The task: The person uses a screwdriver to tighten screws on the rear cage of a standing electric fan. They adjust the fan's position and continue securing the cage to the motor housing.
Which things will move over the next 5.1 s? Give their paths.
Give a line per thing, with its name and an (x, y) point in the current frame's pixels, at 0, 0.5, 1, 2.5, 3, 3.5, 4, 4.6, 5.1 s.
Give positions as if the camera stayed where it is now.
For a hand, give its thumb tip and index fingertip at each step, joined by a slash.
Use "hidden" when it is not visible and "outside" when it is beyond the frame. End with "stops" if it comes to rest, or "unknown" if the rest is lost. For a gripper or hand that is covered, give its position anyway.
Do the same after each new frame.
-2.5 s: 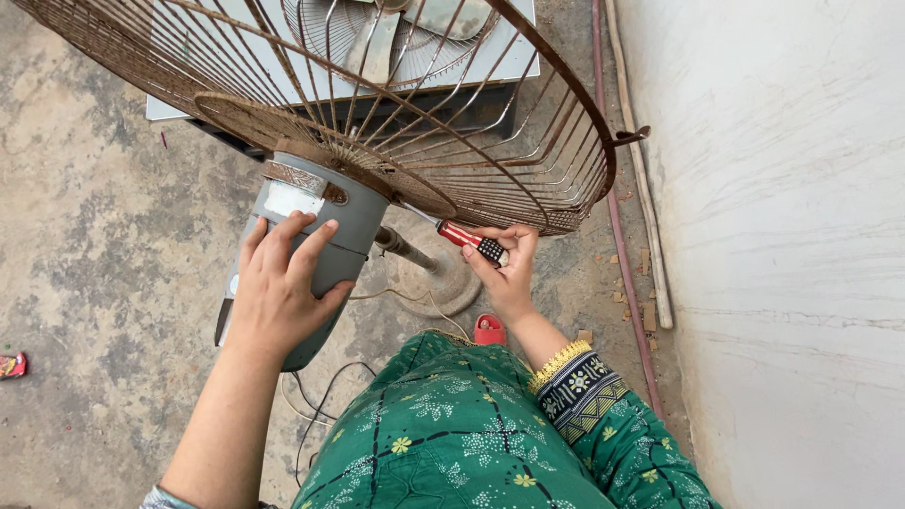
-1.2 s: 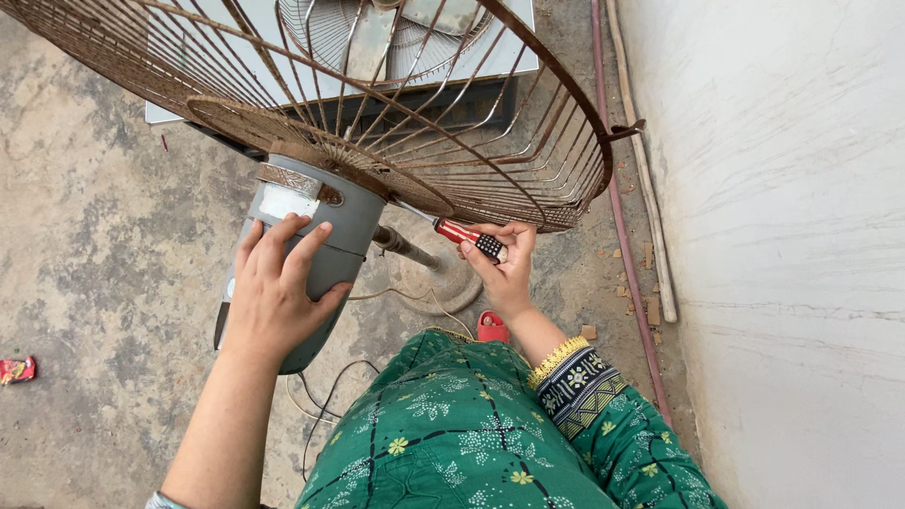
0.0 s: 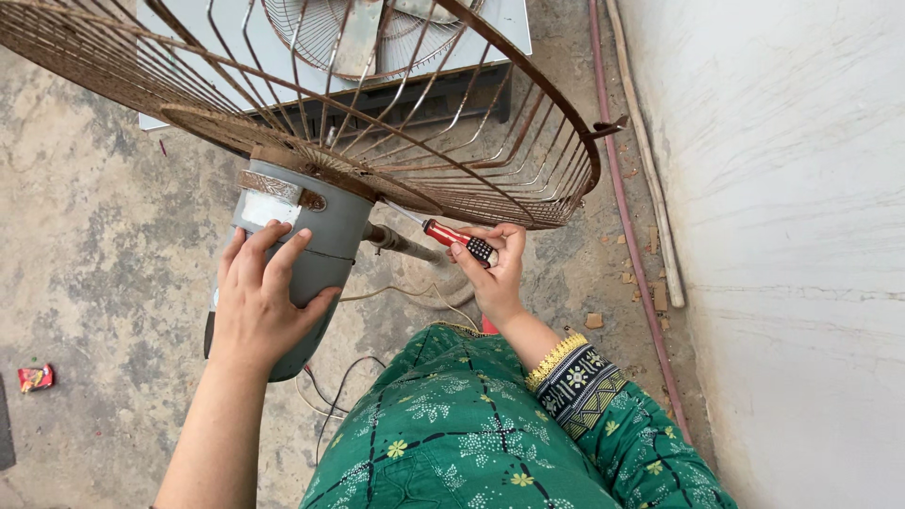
screwdriver with stars-and-stripes handle: (443, 233) (440, 236) (443, 233) (431, 236) (432, 230) (422, 238) (437, 236) stops
right hand: (459, 249)/(489, 236) (457, 250)/(488, 239) (460, 247)/(492, 237) (443, 258)/(465, 245) (455, 231)/(480, 226) (426, 258)/(457, 226) (446, 254)/(479, 234) stops

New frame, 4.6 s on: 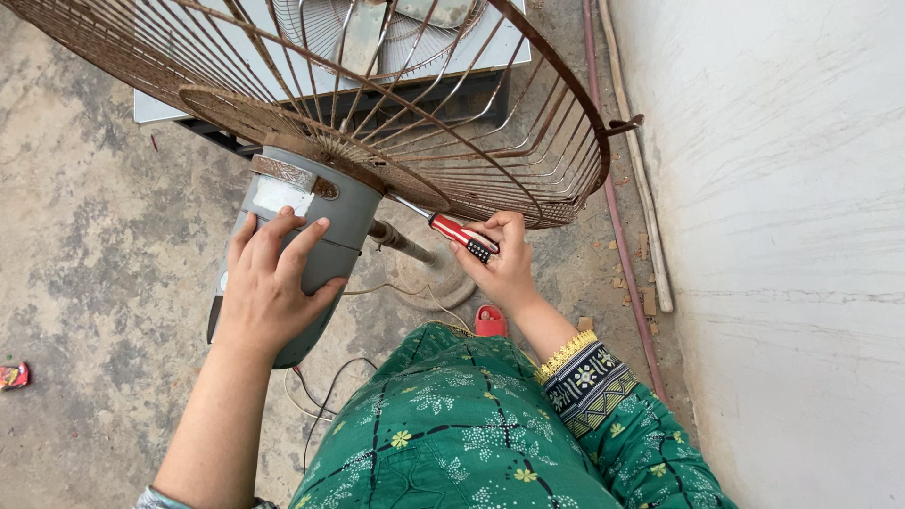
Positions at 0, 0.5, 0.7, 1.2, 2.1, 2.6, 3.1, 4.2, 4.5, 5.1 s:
right hand: (456, 243)/(488, 226) (456, 247)/(488, 226) (457, 244)/(488, 231) (453, 245)/(477, 234) (451, 253)/(472, 235) (456, 245)/(478, 235) (456, 255)/(466, 232) (449, 245)/(456, 244) (443, 251)/(452, 239) (451, 249)/(460, 240)

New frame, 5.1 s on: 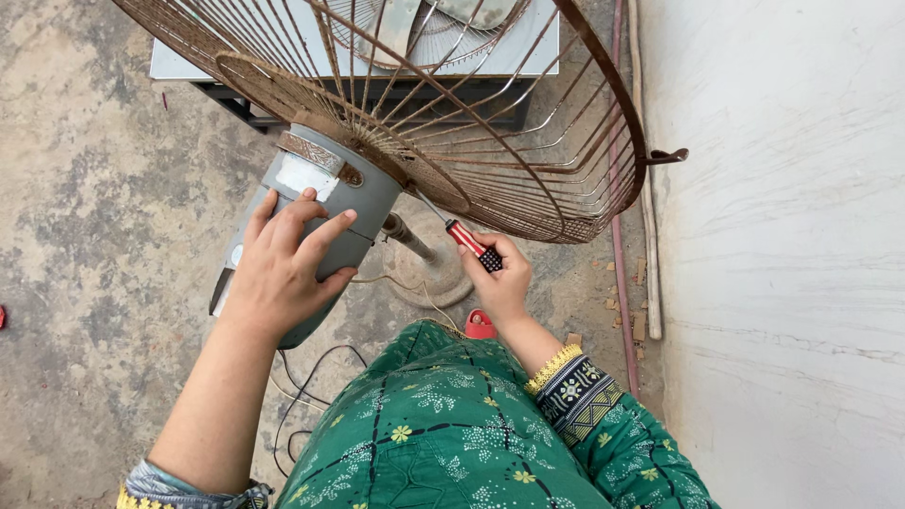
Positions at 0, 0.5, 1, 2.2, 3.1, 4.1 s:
screwdriver with stars-and-stripes handle: (458, 232) (457, 230) (453, 234) (452, 232) (433, 262) outside
gray standing fan with rusty rear cage: (352, 150) (354, 150) (351, 146) (333, 151) (191, 216) (182, 268)
left hand: (350, 271)/(351, 214) (351, 272)/(350, 215) (348, 287)/(367, 229) (348, 292)/(370, 236) (315, 295)/(254, 240) (162, 261)/(166, 248)
right hand: (463, 249)/(473, 241) (464, 249)/(491, 231) (461, 247)/(487, 243) (464, 245)/(493, 246) (446, 286)/(481, 271) (9, 319)/(5, 272)

